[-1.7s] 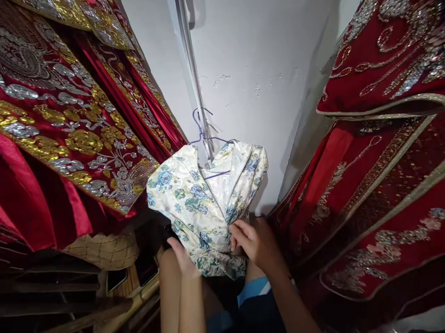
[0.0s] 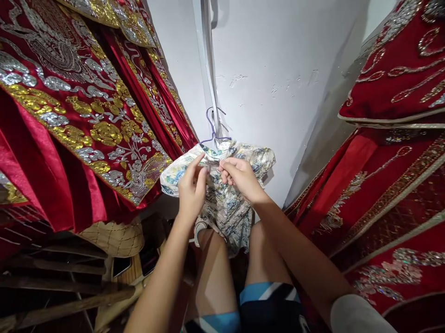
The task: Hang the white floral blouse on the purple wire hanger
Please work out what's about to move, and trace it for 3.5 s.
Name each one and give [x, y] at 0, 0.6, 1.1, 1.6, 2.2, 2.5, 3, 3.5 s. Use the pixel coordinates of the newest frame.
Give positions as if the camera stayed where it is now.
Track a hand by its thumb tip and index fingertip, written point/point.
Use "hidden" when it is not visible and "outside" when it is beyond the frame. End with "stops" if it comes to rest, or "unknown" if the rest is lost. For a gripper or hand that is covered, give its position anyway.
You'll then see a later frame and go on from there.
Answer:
white floral blouse: [219, 199] [211, 194] [235, 207] [232, 234] [239, 226] [228, 225] [216, 205] [224, 199]
purple wire hanger: [215, 141] [215, 141] [215, 141] [215, 141] [215, 141] [215, 141] [220, 152] [220, 147]
left hand: [207, 171]/[207, 159] [159, 182]/[163, 178] [209, 201]/[210, 204] [231, 205]/[233, 195] [220, 231]/[208, 236] [194, 214]/[182, 227] [183, 184]/[177, 197] [186, 161]/[194, 160]
right hand: [219, 162]/[220, 171] [221, 205]/[227, 213] [243, 224]/[249, 237] unknown

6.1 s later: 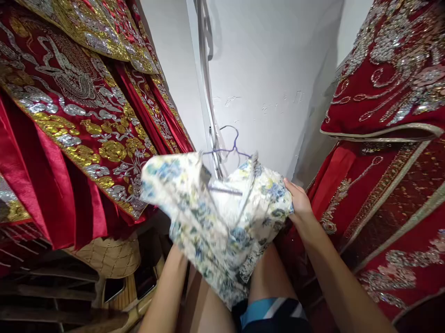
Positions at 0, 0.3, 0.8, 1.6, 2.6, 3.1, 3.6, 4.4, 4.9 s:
white floral blouse: [219, 227] [217, 211] [210, 216] [208, 209] [222, 212] [214, 201] [234, 226] [236, 247] [219, 225]
purple wire hanger: [231, 165] [217, 153] [220, 161] stops
left hand: [197, 203]/[216, 209] [200, 223]/[195, 216] [221, 237]/[213, 225] [217, 235]/[195, 227] [218, 170]/[220, 167] unknown
right hand: [280, 179]/[277, 183] [265, 160]/[263, 166] [241, 224]/[239, 235] [232, 225]/[232, 237] [220, 168]/[221, 177] [225, 216]/[227, 226] [254, 230]/[263, 243] [248, 202]/[240, 199] [245, 178]/[249, 182]

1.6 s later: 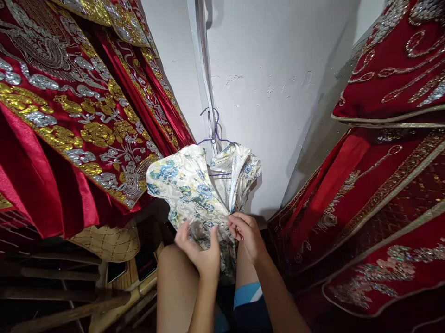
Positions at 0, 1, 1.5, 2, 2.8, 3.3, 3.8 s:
white floral blouse: [205, 199] [219, 203] [212, 191] [232, 216] [234, 238] [216, 215] [220, 209]
purple wire hanger: [215, 151] [215, 151] [215, 151] [215, 151] [215, 151] [215, 151] [226, 149]
left hand: [215, 225]/[192, 217] [216, 159]/[218, 155] unknown
right hand: [230, 215]/[229, 227] [218, 156]/[219, 166] [223, 206]/[225, 217] [252, 221]/[261, 234] [247, 193]/[239, 189] [244, 167]/[249, 172] [251, 171]/[250, 161]

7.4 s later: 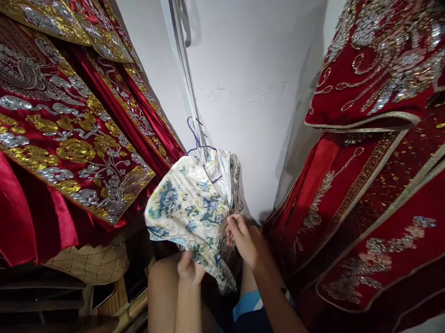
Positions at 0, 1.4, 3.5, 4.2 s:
white floral blouse: [198, 211] [204, 207] [227, 218] [226, 248]
left hand: [200, 228]/[201, 220] [223, 235]/[219, 229] [212, 214]/[215, 216] [221, 244]/[224, 250]
right hand: [229, 218]/[228, 224] [219, 234]/[220, 241] [232, 237]/[239, 247] [230, 219]/[230, 215]

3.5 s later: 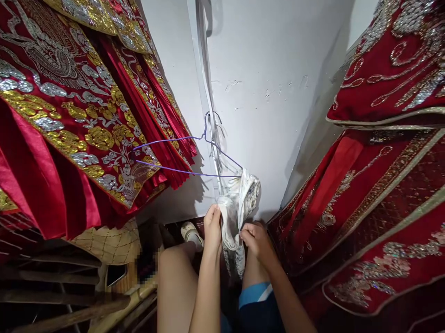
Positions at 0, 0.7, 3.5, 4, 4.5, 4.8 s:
white floral blouse: [236, 211] [235, 240] [229, 199] [182, 272] [219, 201] [224, 214]
purple wire hanger: [195, 157] [195, 157] [181, 145] [189, 216] [228, 132] [221, 153]
left hand: [223, 206]/[225, 209] [231, 236]/[233, 242] [180, 155]/[181, 161] unknown
right hand: [241, 230]/[248, 240] [241, 212]/[241, 208] [250, 180]/[233, 174] [261, 202]/[259, 212] [287, 149]/[283, 152] [288, 172]/[285, 171]

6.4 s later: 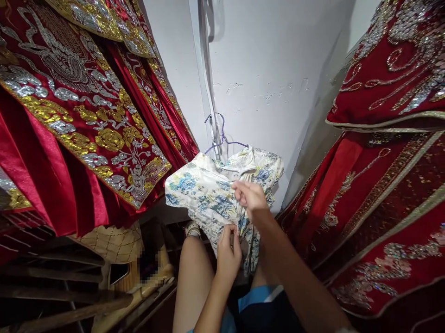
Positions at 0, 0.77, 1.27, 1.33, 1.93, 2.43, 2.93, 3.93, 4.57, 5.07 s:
white floral blouse: [219, 199] [223, 204] [227, 191] [228, 193] [239, 224] [235, 253] [222, 228] [236, 203] [235, 199] hidden
purple wire hanger: [224, 148] [224, 148] [224, 148] [224, 148] [224, 148] [224, 148] [224, 148] [232, 151] [235, 149] hidden
left hand: [236, 232]/[239, 235] [218, 161]/[222, 162] [176, 199]/[176, 185] [181, 204]/[181, 191] [212, 218]/[214, 219] [231, 222]/[232, 215] [202, 241]/[195, 248] [189, 167]/[193, 172] [187, 165]/[188, 173] unknown
right hand: [233, 183]/[234, 191] [225, 174]/[227, 180] [237, 212]/[237, 219] [241, 213]/[241, 221] [250, 226]/[255, 237] [234, 253]/[238, 244] [228, 175]/[225, 174] [271, 162]/[270, 152] [274, 158]/[276, 145] unknown

